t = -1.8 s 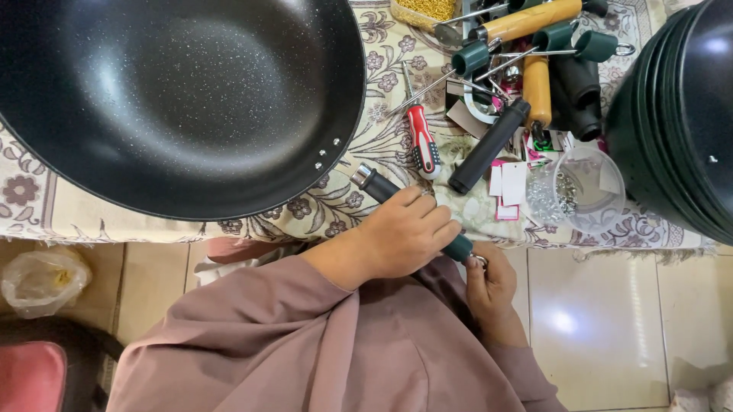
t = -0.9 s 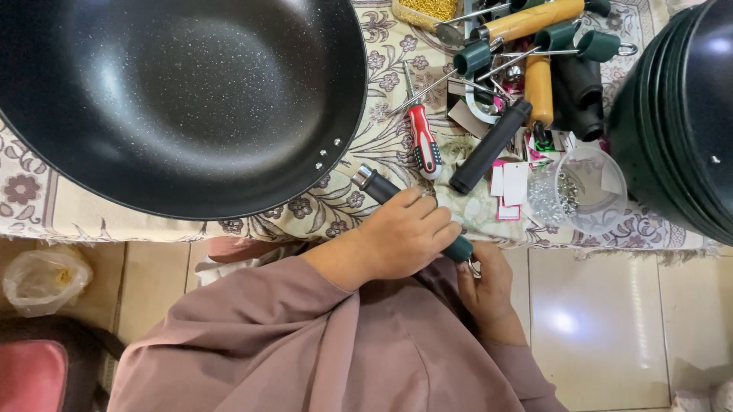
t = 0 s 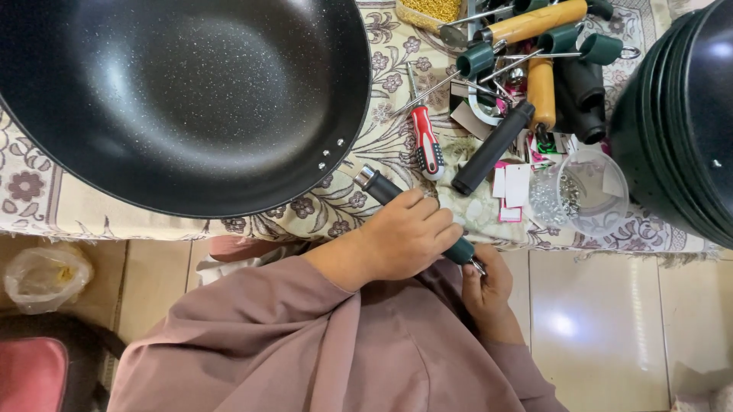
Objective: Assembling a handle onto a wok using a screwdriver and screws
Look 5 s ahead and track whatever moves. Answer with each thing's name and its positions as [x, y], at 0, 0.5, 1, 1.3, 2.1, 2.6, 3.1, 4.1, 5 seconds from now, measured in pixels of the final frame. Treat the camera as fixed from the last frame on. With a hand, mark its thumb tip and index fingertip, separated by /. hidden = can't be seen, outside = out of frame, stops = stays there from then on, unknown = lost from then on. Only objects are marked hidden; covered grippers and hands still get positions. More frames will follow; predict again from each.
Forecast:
right hand: [468, 267]/[463, 252] [465, 266]/[460, 254] [467, 267]/[460, 255] [466, 264]/[459, 253] [485, 258]/[455, 266] [468, 267]/[463, 259] [455, 278]/[478, 253] [457, 275]/[469, 254] [457, 277]/[472, 255]

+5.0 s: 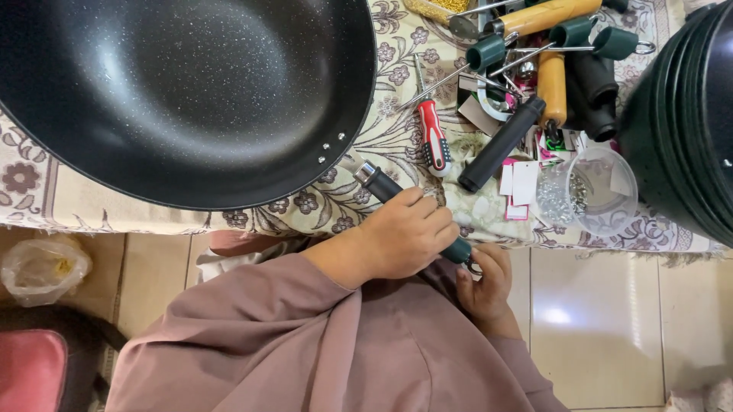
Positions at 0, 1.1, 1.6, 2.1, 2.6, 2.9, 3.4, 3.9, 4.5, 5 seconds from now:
right hand: [458, 270]/[473, 248] [460, 265]/[459, 249] [461, 265]/[460, 249] [462, 262]/[454, 252] [474, 263]/[465, 255] [463, 286]/[481, 254] [462, 261]/[459, 250] [476, 277]/[486, 246] [460, 263]/[459, 250] [474, 262]/[466, 252]

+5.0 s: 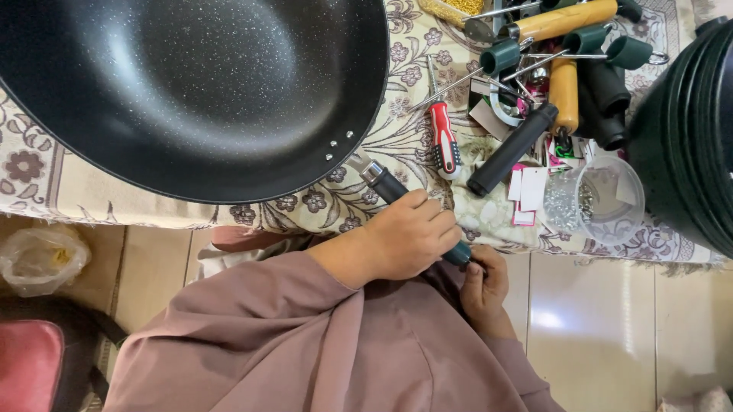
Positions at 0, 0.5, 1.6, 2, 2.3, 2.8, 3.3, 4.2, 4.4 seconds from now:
black wok handle with green cap: [417, 213] [416, 213] [415, 213] [416, 214] [416, 214] [416, 214] [415, 215] [402, 214] [398, 213]
metal hanging ring bolt: [471, 268] [474, 270] [468, 268] [471, 270] [471, 272] [474, 270] [472, 271] [456, 271] [454, 271]
left hand: [440, 257]/[446, 232] [440, 255]/[446, 231] [441, 255]/[445, 233] [438, 256]/[445, 232] [437, 256]/[444, 231] [440, 256]/[445, 232] [440, 255]/[446, 233] [430, 241]/[425, 236] [425, 237]/[423, 236]
right hand: [478, 267]/[471, 257] [454, 274]/[474, 253] [481, 263]/[458, 256] [458, 273]/[469, 250] [455, 271]/[465, 250] [472, 272]/[456, 258] [459, 269]/[456, 253] [450, 269]/[446, 260] [446, 268]/[442, 260]

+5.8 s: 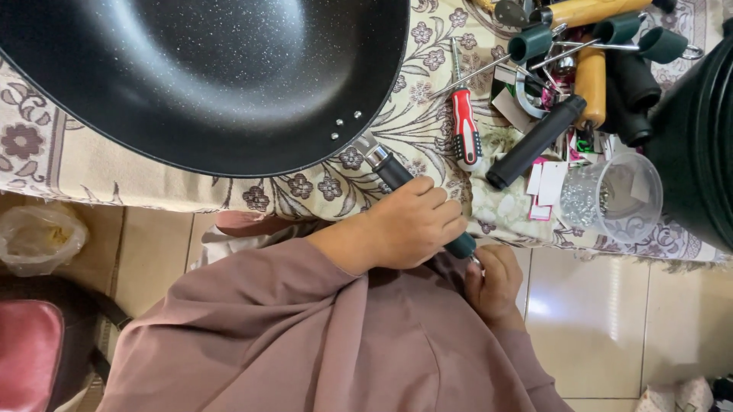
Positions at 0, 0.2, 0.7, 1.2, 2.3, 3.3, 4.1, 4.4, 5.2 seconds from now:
black speckled wok: [208, 59] [208, 59] [208, 59] [207, 62] [206, 56] [210, 57] [208, 47] [200, 31] [240, 40]
black wok handle with green cap: [420, 203] [419, 202] [418, 203] [419, 206] [418, 206] [417, 209] [421, 221] [421, 221] [454, 231]
metal hanging ring bolt: [478, 263] [470, 261] [469, 263] [471, 264] [473, 270] [464, 272] [464, 271] [461, 271] [501, 281]
left hand: [452, 240]/[451, 222] [449, 241]/[450, 222] [449, 239]/[447, 226] [446, 239]/[447, 227] [440, 255]/[449, 227] [433, 256]/[443, 231] [444, 213]/[451, 181] [415, 192]/[415, 145] [449, 212]/[440, 169]
right hand: [467, 266]/[475, 249] [485, 250]/[469, 267] [480, 252]/[463, 277] [484, 258]/[465, 261] [461, 267]/[470, 256] [477, 265]/[461, 270] [479, 263]/[457, 270] [477, 264]/[457, 271] [517, 271]/[494, 266]

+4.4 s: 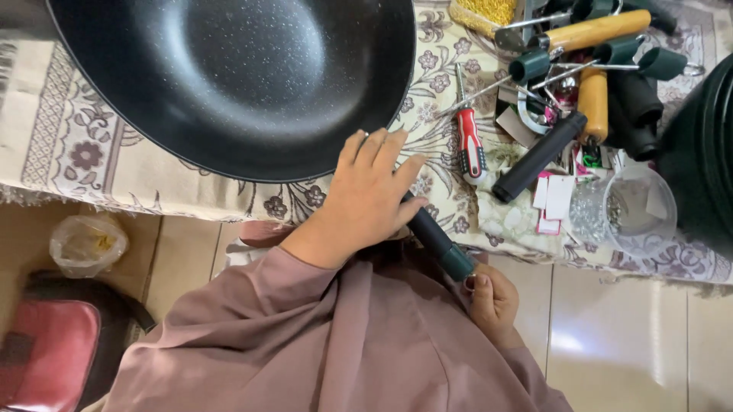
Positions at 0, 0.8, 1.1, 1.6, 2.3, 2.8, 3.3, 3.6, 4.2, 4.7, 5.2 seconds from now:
black speckled wok: [235, 63] [268, 68] [268, 68] [264, 72] [259, 72] [250, 78] stops
black wok handle with green cap: [426, 228] [457, 237] [474, 237] [465, 226] [460, 224] [456, 226] [456, 228] [454, 228] [450, 227] [446, 226] [444, 226]
metal hanging ring bolt: [471, 283] [511, 293] [520, 292] [521, 286] [521, 288] [520, 293] [514, 292] [516, 293] [508, 292] [505, 291] [496, 286]
left hand: [422, 202]/[419, 156] [452, 219]/[443, 178] [476, 255]/[469, 200] [513, 282]/[528, 255] [501, 285]/[515, 249] [502, 286]/[511, 251] [497, 288]/[506, 253] [495, 291]/[504, 256] [490, 287]/[497, 256] [487, 287]/[493, 256] [484, 286]/[488, 253]
right hand: [486, 276]/[467, 283] [527, 283]/[504, 279] [539, 276]/[509, 285] [537, 269]/[511, 289] [534, 285]/[505, 286] [514, 286]/[514, 280] [494, 290]/[521, 274] [525, 295]/[502, 288] [490, 294]/[511, 276] [500, 296]/[491, 279] [510, 276]/[479, 291]

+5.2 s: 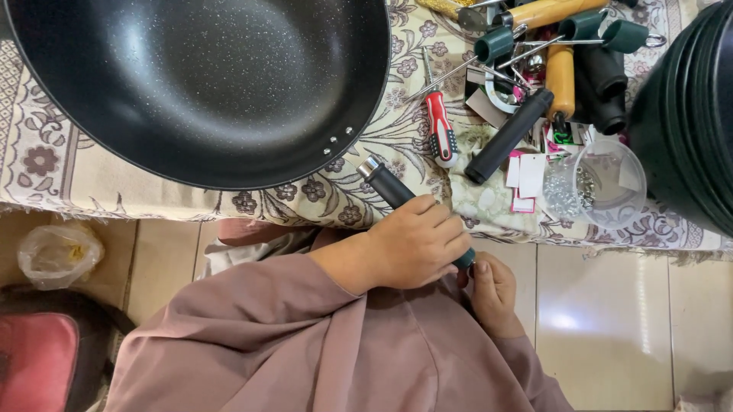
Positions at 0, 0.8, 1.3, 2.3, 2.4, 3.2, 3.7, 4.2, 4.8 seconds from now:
right hand: [486, 258]/[458, 275] [469, 273]/[477, 248] [472, 273]/[476, 250] [477, 277]/[459, 261] [491, 269]/[457, 269] [465, 277]/[474, 250] [453, 276]/[464, 256] [475, 275]/[470, 246] [471, 276]/[470, 252]

